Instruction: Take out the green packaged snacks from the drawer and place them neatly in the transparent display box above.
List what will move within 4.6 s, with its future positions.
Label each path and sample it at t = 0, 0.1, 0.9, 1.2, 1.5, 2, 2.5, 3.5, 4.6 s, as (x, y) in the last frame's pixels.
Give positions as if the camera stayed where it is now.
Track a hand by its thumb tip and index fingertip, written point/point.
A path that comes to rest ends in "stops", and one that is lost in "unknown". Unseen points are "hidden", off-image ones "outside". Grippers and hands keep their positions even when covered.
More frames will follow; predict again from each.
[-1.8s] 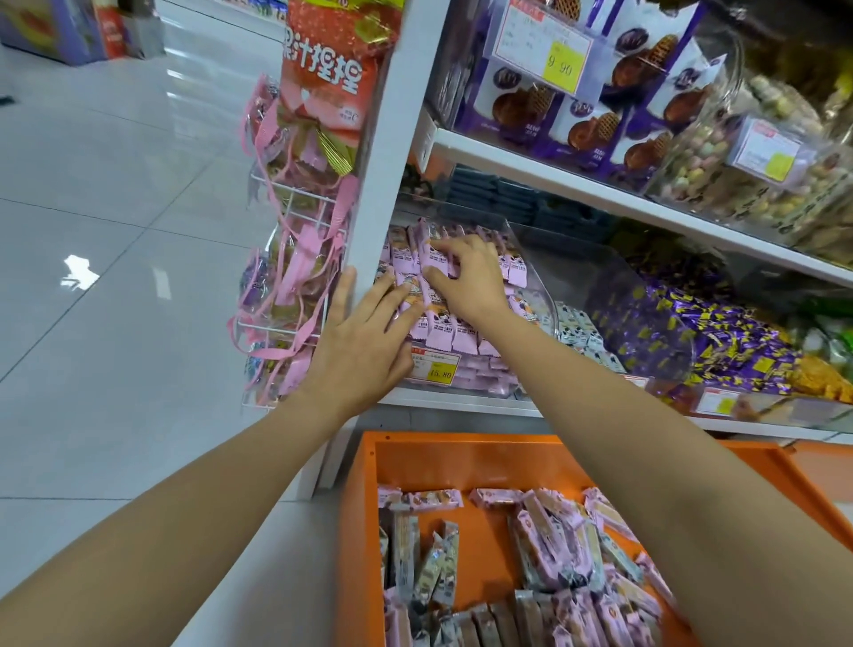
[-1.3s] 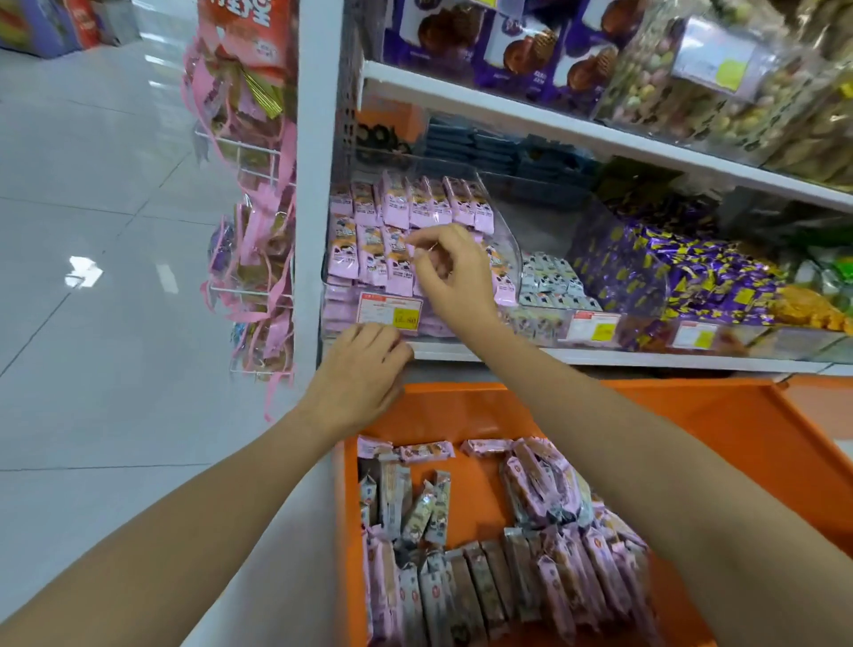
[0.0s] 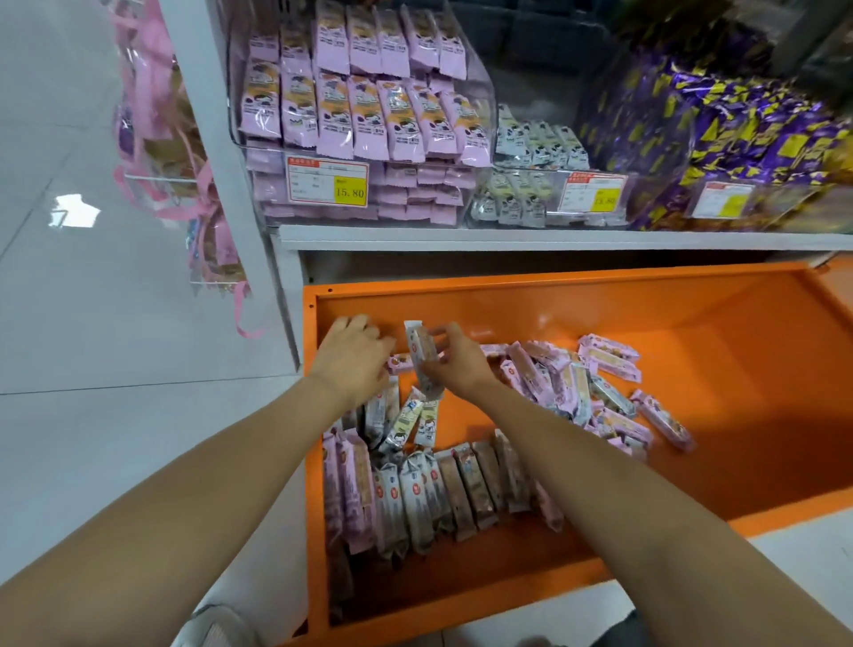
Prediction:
pale green snack packet: (422, 358) (430, 359) (452, 370) (443, 366) (443, 355) (452, 351) (459, 349) (492, 248) (551, 121)
pale green snack packet: hidden (391, 397) (412, 373) (420, 358) (422, 354) (431, 356) (439, 351) (463, 247) (534, 121)
left hand: (391, 361)/(390, 348) (400, 376)/(397, 366) (433, 374)/(416, 359) (426, 365)/(403, 339) (433, 353)/(413, 334) (442, 353)/(432, 340) (449, 350)/(439, 335) (466, 211)/(447, 238) (496, 149)/(484, 89)
right hand: (422, 364)/(432, 333) (433, 366)/(438, 335) (458, 370)/(460, 347) (449, 369)/(453, 345) (452, 360)/(453, 336) (450, 366)/(452, 336) (464, 366)/(469, 339) (476, 292)/(496, 228) (542, 123)/(569, 112)

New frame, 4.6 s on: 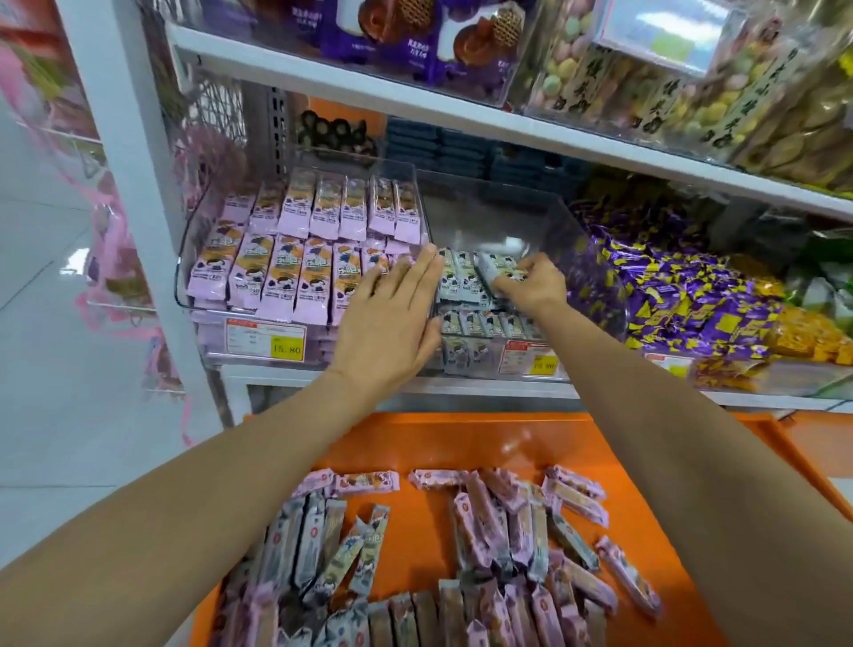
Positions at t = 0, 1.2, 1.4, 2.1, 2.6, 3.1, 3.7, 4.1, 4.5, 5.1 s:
left hand: (434, 315)/(428, 260) (330, 449)/(327, 419) (272, 504)/(273, 461) (251, 515)/(251, 461) (251, 510)/(251, 456) (248, 508)/(246, 456) (252, 513)/(249, 458) (249, 511)/(248, 458) (249, 509)/(247, 456) (272, 508)/(267, 451)
right hand: (494, 277)/(521, 267) (389, 370)/(379, 374) (312, 475)/(302, 466) (272, 574)/(275, 531) (299, 615)/(294, 579) outside/(269, 602) (282, 592)/(269, 554) (310, 578)/(307, 539) (282, 594)/(264, 548) (366, 562)/(348, 517)

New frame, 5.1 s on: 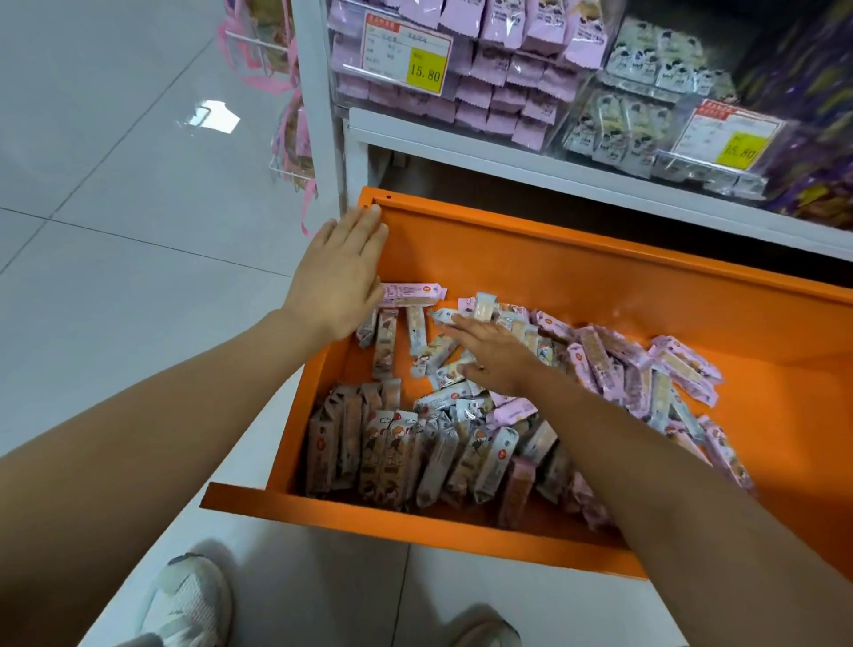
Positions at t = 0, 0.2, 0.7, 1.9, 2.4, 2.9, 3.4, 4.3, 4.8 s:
pale green snack packet: (435, 354) (435, 354) (444, 346) (446, 302) (441, 281) (414, 256) (415, 200) (781, 20) (734, 66)
pale green snack packet: hidden (479, 321) (479, 321) (472, 310) (467, 287) (446, 257) (453, 206) (833, 10) (768, 55)
left hand: (384, 272)/(384, 220) (444, 307)/(451, 286) (437, 371)/(449, 351) (453, 332)/(435, 306) (448, 294)/(448, 284) (441, 275)/(433, 259) (449, 223)/(446, 215) (633, 36)/outside (634, 35)/outside
right hand: (456, 363)/(445, 323) (496, 350)/(492, 312) (468, 343)/(467, 317) (464, 331)/(473, 309) (458, 292)/(471, 264) (430, 301)/(450, 237) (416, 244)/(458, 193) (796, 27)/(850, 17) (734, 69)/(803, 56)

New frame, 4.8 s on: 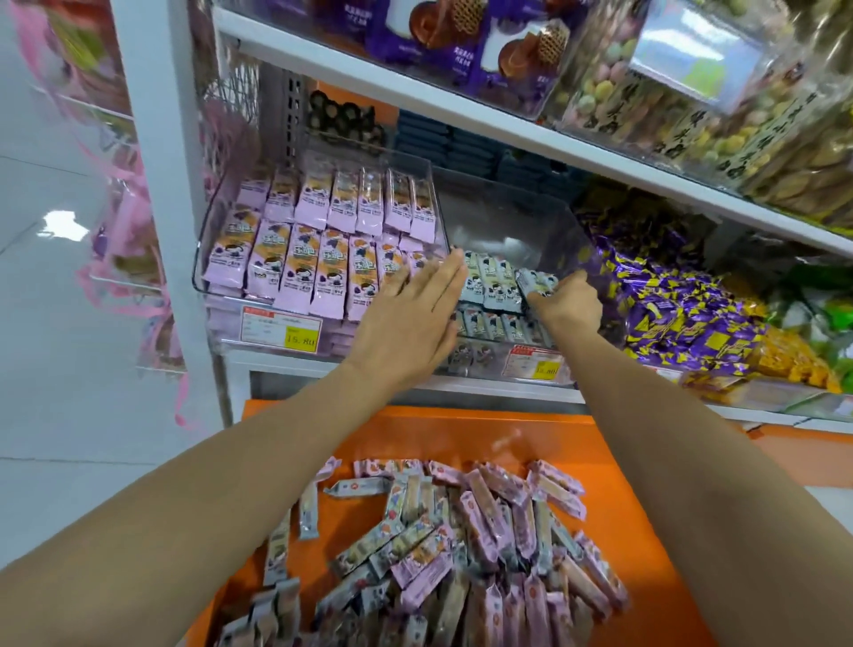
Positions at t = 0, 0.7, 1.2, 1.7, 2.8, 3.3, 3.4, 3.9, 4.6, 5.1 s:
pale green snack packet: (532, 285) (522, 284) (525, 293) (529, 307) hidden hidden hidden hidden hidden hidden
pale green snack packet: (549, 284) (536, 278) (540, 292) (546, 311) hidden hidden hidden hidden hidden hidden
pale green snack packet: (369, 544) (369, 544) (369, 544) (369, 544) (357, 538) (359, 534) (359, 530) (349, 502) (426, 470) (532, 270)
pale green snack packet: (405, 543) (405, 543) (405, 543) (405, 543) (391, 543) (385, 523) (385, 517) (376, 491) (452, 465) (539, 289)
left hand: (457, 315)/(458, 259) (460, 315)/(460, 257) (451, 326)/(453, 274) (379, 506)/(376, 486) (350, 551)/(338, 535) (368, 537)/(358, 528) (372, 530)/(364, 523) (376, 502)/(366, 485) (447, 471)/(438, 443) (445, 331)/(459, 274)
right hand: (531, 293)/(569, 286) (521, 304)/(534, 292) (515, 268)/(506, 261) (430, 432)/(421, 428) (394, 534)/(403, 500) (387, 501)/(402, 479) (384, 494)/(396, 481) (389, 479)/(382, 453) (449, 401)/(445, 402) (565, 234)/(559, 240)

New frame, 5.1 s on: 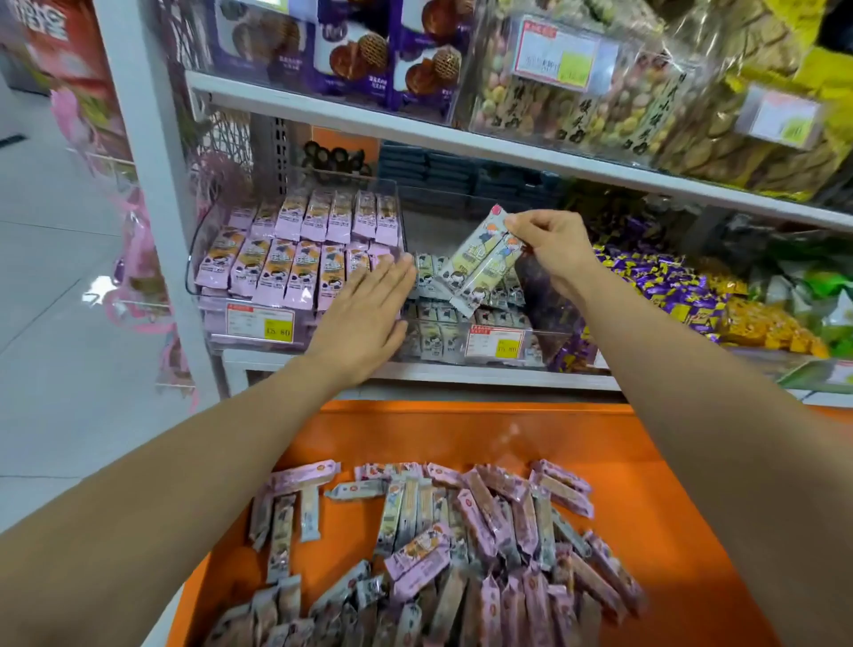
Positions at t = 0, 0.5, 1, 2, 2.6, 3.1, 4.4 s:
pale green snack packet: (472, 252) (419, 299) (413, 303) (413, 303) hidden hidden hidden
pale green snack packet: (489, 273) (438, 302) (431, 305) (433, 299) hidden hidden hidden
pale green snack packet: (391, 514) (391, 514) (391, 514) (391, 514) (389, 512) (368, 507) (353, 482)
pale green snack packet: (408, 512) (408, 512) (408, 512) (408, 512) (406, 509) (404, 501) (376, 486)
left hand: (404, 315)/(411, 264) (396, 321)/(407, 271) (396, 324)/(405, 274) (366, 509)/(374, 495) (389, 528)/(381, 513) (365, 508)/(358, 514) (362, 492)/(352, 487)
right hand: (506, 222)/(502, 229) (424, 275)/(424, 277) (422, 290)/(430, 294) (408, 450)/(402, 452) (410, 500)/(414, 472) (387, 506)/(419, 481) (371, 476)/(379, 455)

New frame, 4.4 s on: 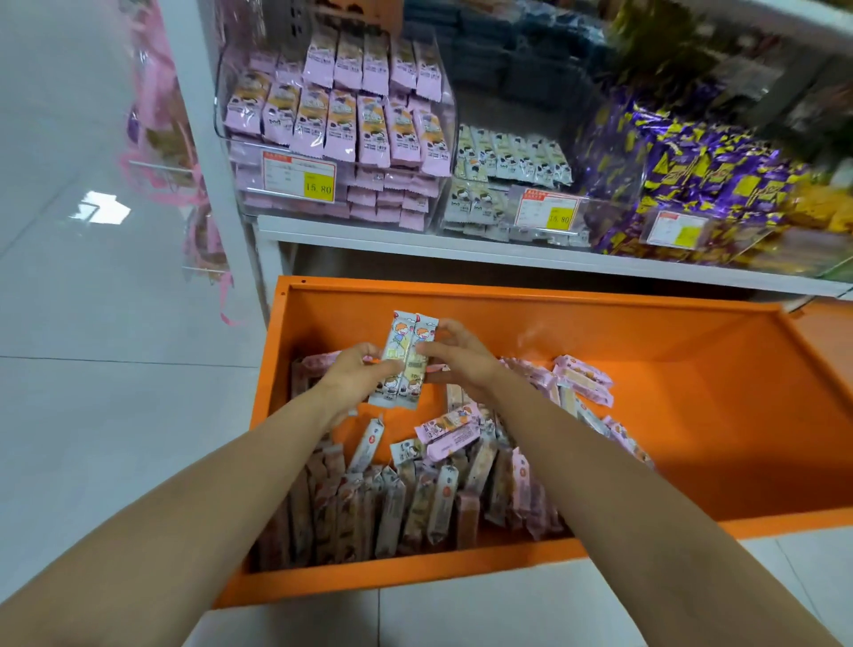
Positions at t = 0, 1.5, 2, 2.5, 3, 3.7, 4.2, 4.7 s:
pale green snack packet: (393, 358) (536, 117) (498, 179) (495, 181) hidden hidden hidden hidden
pale green snack packet: (417, 362) (562, 131) (523, 175) (521, 177) hidden hidden hidden hidden
pink snack packet: (446, 423) (446, 423) (446, 423) (446, 423) (446, 423) (449, 418) (431, 415) (414, 416)
pink snack packet: (453, 442) (453, 442) (453, 442) (453, 442) (453, 442) (453, 442) (445, 446) (421, 436)
left hand: (406, 363)/(393, 361) (459, 194)/(457, 113) (454, 203)/(455, 119) (454, 200)/(456, 119) (450, 269)/(453, 250) (432, 424)/(427, 415) (428, 419)/(411, 420) (406, 421)/(391, 412)
right hand: (414, 349)/(419, 333) (576, 86)/(573, 88) (498, 151)/(500, 152) (507, 163)/(514, 169) (502, 131)/(491, 138) (464, 409)/(471, 409) (468, 433)/(461, 413) (447, 423)/(460, 424)

